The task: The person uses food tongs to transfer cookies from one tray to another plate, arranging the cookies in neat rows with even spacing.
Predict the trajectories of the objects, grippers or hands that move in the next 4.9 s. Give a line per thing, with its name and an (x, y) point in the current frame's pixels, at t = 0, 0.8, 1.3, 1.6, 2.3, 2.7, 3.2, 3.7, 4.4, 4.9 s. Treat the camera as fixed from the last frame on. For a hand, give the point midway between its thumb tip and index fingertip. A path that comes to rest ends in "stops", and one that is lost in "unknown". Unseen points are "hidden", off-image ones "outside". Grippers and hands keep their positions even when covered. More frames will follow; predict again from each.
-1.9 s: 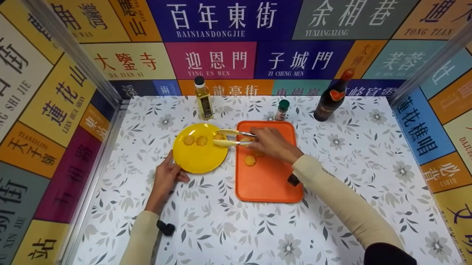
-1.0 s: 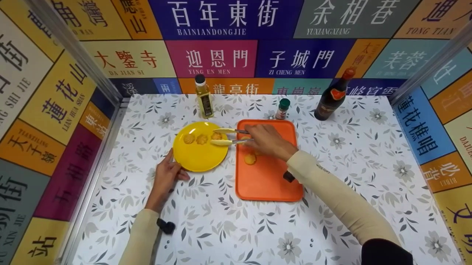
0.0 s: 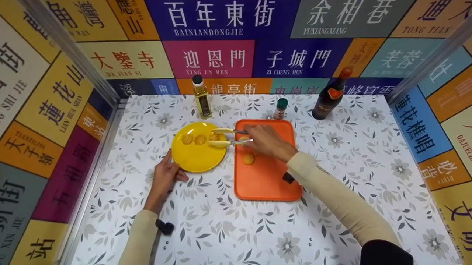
metal tongs with yellow tips: (233, 138) (236, 135) (250, 132) (256, 130) (267, 130) (274, 130) (279, 132) (280, 134) (284, 133) (285, 136)
right hand: (247, 137) (252, 136) (264, 134) (269, 131) (281, 131) (289, 134) (294, 137) (295, 140) (299, 141) (300, 141)

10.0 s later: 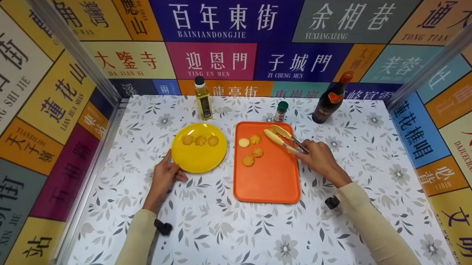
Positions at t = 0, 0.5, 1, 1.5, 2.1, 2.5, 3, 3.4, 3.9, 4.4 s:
metal tongs with yellow tips: (287, 139) (284, 138) (276, 137) (270, 137) (260, 136) (253, 137) (246, 138) (240, 138) (233, 141) (227, 143)
round ridged golden cookie: (272, 130) (267, 129) (258, 129) (251, 128) (240, 128) (233, 130) (227, 131) (221, 134) (214, 136) (207, 138)
right hand: (300, 148) (298, 145) (291, 145) (286, 144) (276, 144) (269, 145) (262, 145) (257, 145) (250, 147) (245, 148)

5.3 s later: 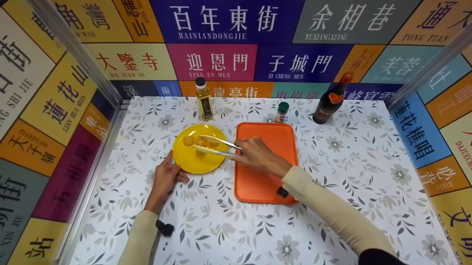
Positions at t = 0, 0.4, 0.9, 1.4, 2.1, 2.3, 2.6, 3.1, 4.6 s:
metal tongs with yellow tips: (219, 146) (216, 147) (211, 149) (208, 151) (205, 152) (204, 151) (203, 151) (201, 151) (200, 147)
round ridged golden cookie: (201, 142) (197, 145) (193, 147) (189, 149) (187, 150) stops
right hand: (237, 151) (234, 152) (228, 153) (224, 155) (219, 154) (218, 154) (217, 153) (215, 152) (214, 148)

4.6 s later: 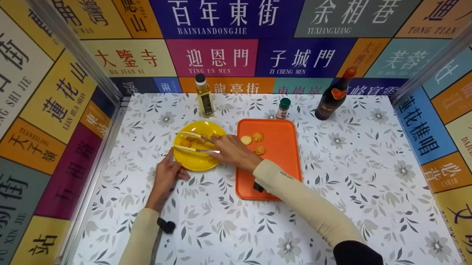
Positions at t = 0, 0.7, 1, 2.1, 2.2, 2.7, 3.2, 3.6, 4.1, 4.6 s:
metal tongs with yellow tips: (201, 144) (215, 139) (223, 137) (252, 136) (253, 136) (264, 137) (273, 139) (276, 139) (278, 139) (281, 139)
right hand: (215, 145) (234, 144) (240, 143) (266, 142) (269, 142) (279, 145) (287, 146) (291, 145) (294, 146) (297, 145)

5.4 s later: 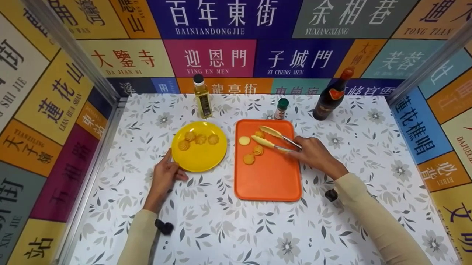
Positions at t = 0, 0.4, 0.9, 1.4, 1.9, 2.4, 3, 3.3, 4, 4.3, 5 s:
metal tongs with yellow tips: (278, 140) (278, 140) (278, 140) (278, 141) (279, 139) (276, 137) (272, 136) (269, 137) (263, 137) (260, 138) (249, 140)
swirled golden cookie: (259, 135) (260, 134) (260, 134) (260, 134) (261, 130) (257, 129) (254, 128) (249, 129) (243, 130) (239, 132) (229, 135)
right hand: (294, 146) (293, 146) (292, 147) (293, 147) (294, 146) (293, 145) (289, 144) (286, 143) (279, 144) (275, 145) (267, 146)

